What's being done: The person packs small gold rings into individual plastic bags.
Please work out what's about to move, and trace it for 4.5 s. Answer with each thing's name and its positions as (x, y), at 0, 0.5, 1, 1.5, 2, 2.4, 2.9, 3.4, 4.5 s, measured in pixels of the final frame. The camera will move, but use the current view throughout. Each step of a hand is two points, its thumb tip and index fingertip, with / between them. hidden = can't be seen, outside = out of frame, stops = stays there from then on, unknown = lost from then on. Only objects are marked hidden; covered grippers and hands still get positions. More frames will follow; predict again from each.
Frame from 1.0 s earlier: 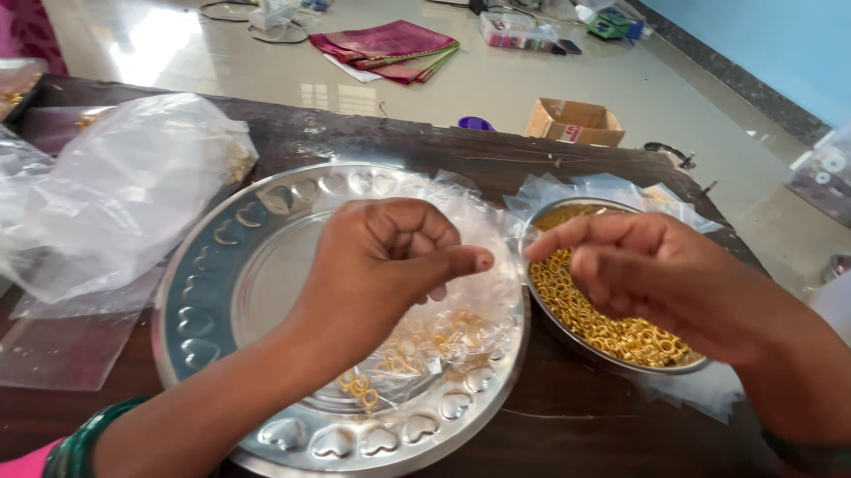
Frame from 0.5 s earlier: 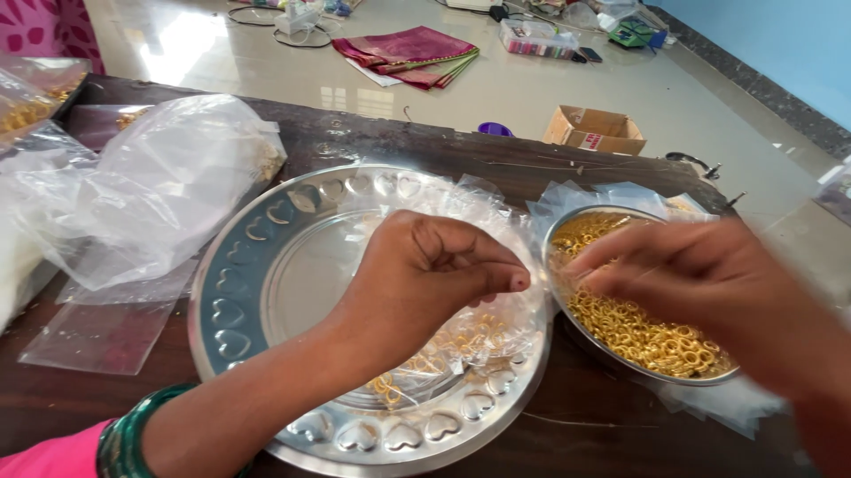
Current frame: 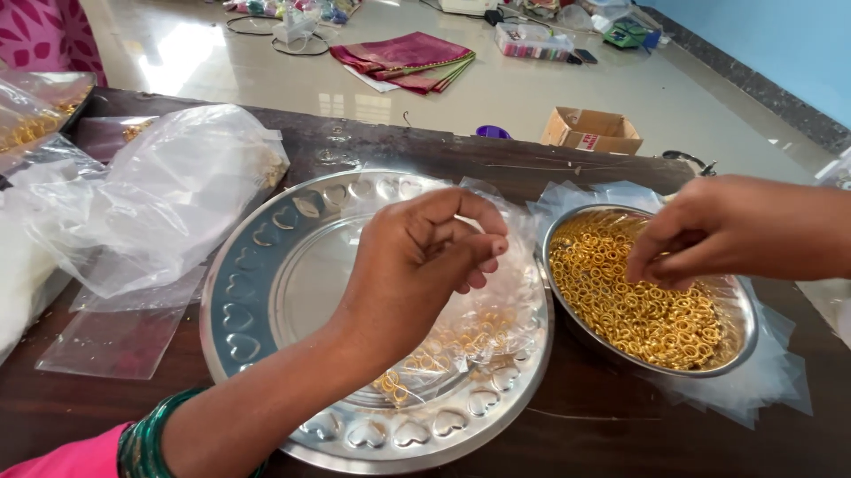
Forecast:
small clear plastic bag: (512, 252) (520, 268) (510, 268) (506, 267) (510, 269) (518, 265) (519, 251) (522, 254) (517, 249)
small bunch of gold rings: hidden hidden (631, 238) (616, 246) (609, 257) (602, 231) (591, 191) (549, 197) (508, 271)
left hand: (494, 243)/(501, 242) (504, 259)/(499, 261) (500, 256)/(491, 258) (496, 253)/(506, 245) (502, 259)/(507, 253) (506, 257)/(498, 258) (512, 260)/(483, 261) (519, 262)/(493, 257) (513, 260)/(500, 249)
right hand: (644, 278)/(635, 277) (580, 288)/(566, 288) (630, 218)/(615, 226) (627, 209)/(598, 221) (612, 223)/(584, 234) (644, 280)/(636, 277) (591, 229)/(576, 223) (531, 231)/(534, 229) (519, 222)/(525, 221)

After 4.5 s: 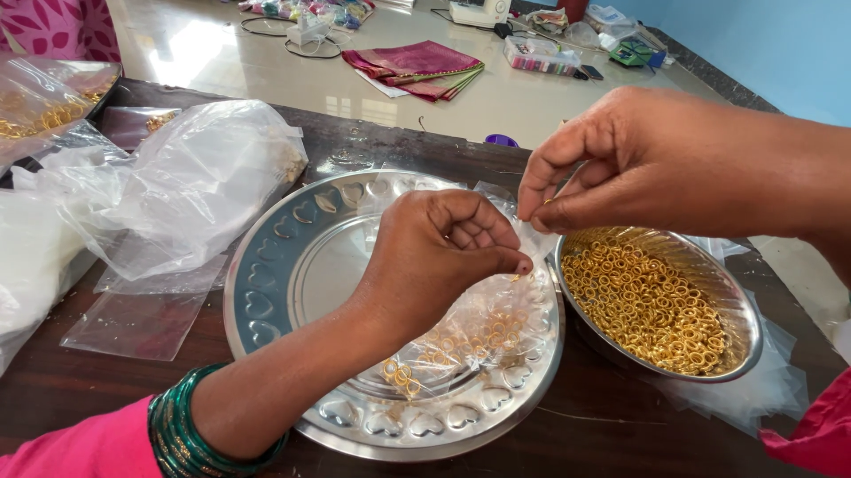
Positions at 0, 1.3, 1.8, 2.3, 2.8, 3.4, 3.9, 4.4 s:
small clear plastic bag: (527, 255) (531, 222) (527, 216) (532, 243) (449, 305) (422, 358) stops
small bunch of gold rings: (517, 276) (541, 237) (522, 255) (483, 297) (444, 339) (410, 384) stops
left hand: (524, 264)/(511, 253) (483, 181)/(496, 195) (518, 226)/(530, 228) (526, 271)/(518, 266) (404, 113)/(431, 105) (441, 155)/(454, 158) (472, 184)/(483, 180) (495, 207)/(506, 201)
right hand: (532, 227)/(538, 227) (575, 209)/(563, 205) (567, 195)/(562, 196) (577, 230)/(566, 215) (479, 289)/(471, 278) (463, 356)/(460, 277) (806, 345)/(794, 332) (800, 340)/(792, 332)

